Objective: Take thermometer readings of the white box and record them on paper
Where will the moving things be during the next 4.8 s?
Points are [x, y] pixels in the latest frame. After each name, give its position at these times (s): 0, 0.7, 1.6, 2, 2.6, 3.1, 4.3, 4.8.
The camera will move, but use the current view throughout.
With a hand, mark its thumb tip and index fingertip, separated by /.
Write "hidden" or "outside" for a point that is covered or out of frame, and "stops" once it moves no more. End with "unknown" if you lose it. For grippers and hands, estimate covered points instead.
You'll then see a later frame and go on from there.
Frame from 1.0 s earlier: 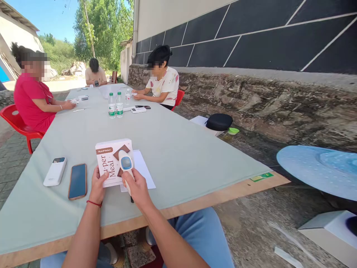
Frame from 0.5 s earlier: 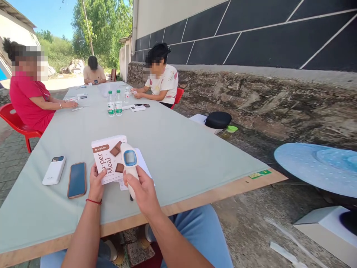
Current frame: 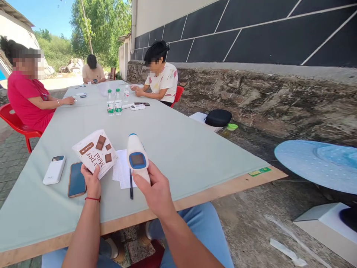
white Super Meal box: [95, 153] [104, 151] stops
white and blue infrared thermometer: [138, 162] [156, 166] stops
black pen: [131, 185] [131, 185] [145, 186] [149, 188] [145, 189] stops
left hand: [98, 164]/[88, 161] [119, 178]/[87, 164] [120, 186]/[92, 164] [120, 186]/[93, 164] unknown
right hand: [134, 173]/[133, 160] [138, 173]/[140, 169] [135, 182]/[131, 178] [135, 186]/[134, 187] [133, 188]/[132, 191] stops

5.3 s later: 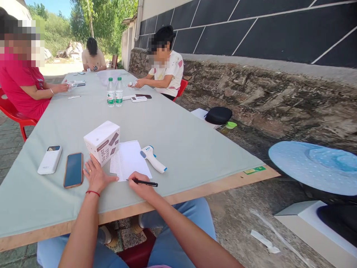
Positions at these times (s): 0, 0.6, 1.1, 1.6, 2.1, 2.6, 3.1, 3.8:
white Super Meal box: [102, 143] [102, 143] [102, 142] [99, 140] [97, 137] [94, 134] stops
black pen: [143, 182] [147, 182] [145, 181] [134, 187] [134, 183] [142, 191] [154, 185] [141, 184]
white paper sheets: [129, 160] [129, 160] [129, 160] [129, 160] [129, 160] [131, 167] [131, 188] [128, 195]
left hand: [116, 178]/[90, 155] [116, 178]/[90, 155] [109, 165]/[84, 153] unknown
right hand: [131, 181]/[130, 183] [134, 177]/[133, 179] [137, 171]/[135, 168] [126, 179]/[123, 177] [133, 172]/[127, 173] [140, 181]/[134, 182] [140, 176]/[146, 177] [135, 180]/[138, 177]

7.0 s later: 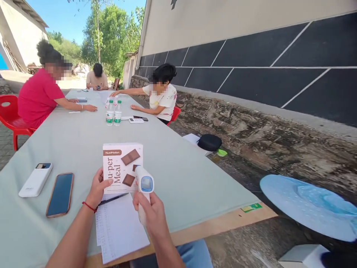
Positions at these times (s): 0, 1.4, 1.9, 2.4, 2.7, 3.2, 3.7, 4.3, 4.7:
white Super Meal box: [123, 167] [108, 158] [96, 156] [103, 158] stops
white and blue infrared thermometer: hidden [132, 178] [145, 174] [154, 181] [162, 189] stops
black pen: [113, 199] [113, 199] [113, 199] [113, 199] [113, 199] [133, 177] [128, 187] stops
left hand: [113, 179]/[110, 169] [104, 171]/[98, 166] [97, 168]/[89, 162] [99, 171]/[92, 162] [99, 175]/[89, 166] [113, 192]/[90, 168] stops

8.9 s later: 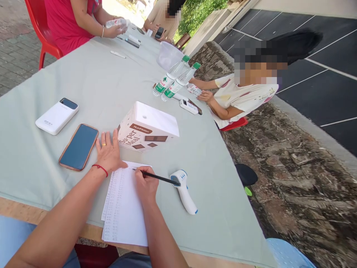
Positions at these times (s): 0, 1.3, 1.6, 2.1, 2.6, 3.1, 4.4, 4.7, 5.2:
white Super Meal box: [147, 127] [143, 127] [138, 128] [163, 156] [163, 158] [156, 145] [141, 125] stops
white and blue infrared thermometer: [184, 191] [184, 191] [177, 181] [220, 211] [213, 202] [207, 193] [177, 182] [184, 199] [184, 199]
black pen: [157, 177] [142, 193] [144, 193] [144, 193] [144, 193] [144, 193] [144, 193] [149, 193] [210, 217]
left hand: [125, 167]/[115, 131] [127, 143]/[115, 117] [128, 141]/[117, 127] [147, 161]/[141, 147] [147, 163]/[140, 149] [142, 153]/[133, 140] [116, 133]/[109, 138] [124, 138]/[115, 145] [123, 161]/[129, 154]
right hand: [137, 171]/[137, 172] [150, 184]/[147, 175] [171, 184]/[177, 181] [180, 196]/[171, 188] unknown

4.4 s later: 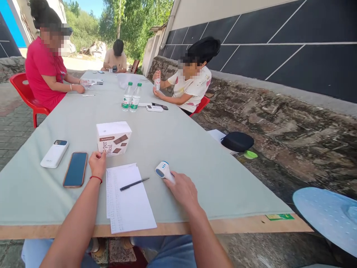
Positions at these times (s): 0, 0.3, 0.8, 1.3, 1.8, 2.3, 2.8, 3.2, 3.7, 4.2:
white and blue infrared thermometer: [166, 173] [173, 183] stops
black pen: [134, 184] [133, 184] [139, 171] [128, 173] stops
left hand: [104, 153]/[100, 159] [111, 154]/[106, 162] [118, 173]/[120, 165] [120, 177]/[126, 168] stops
right hand: [167, 180]/[168, 174] [149, 181]/[144, 180] [134, 170]/[136, 171] [128, 176]/[130, 176] stops

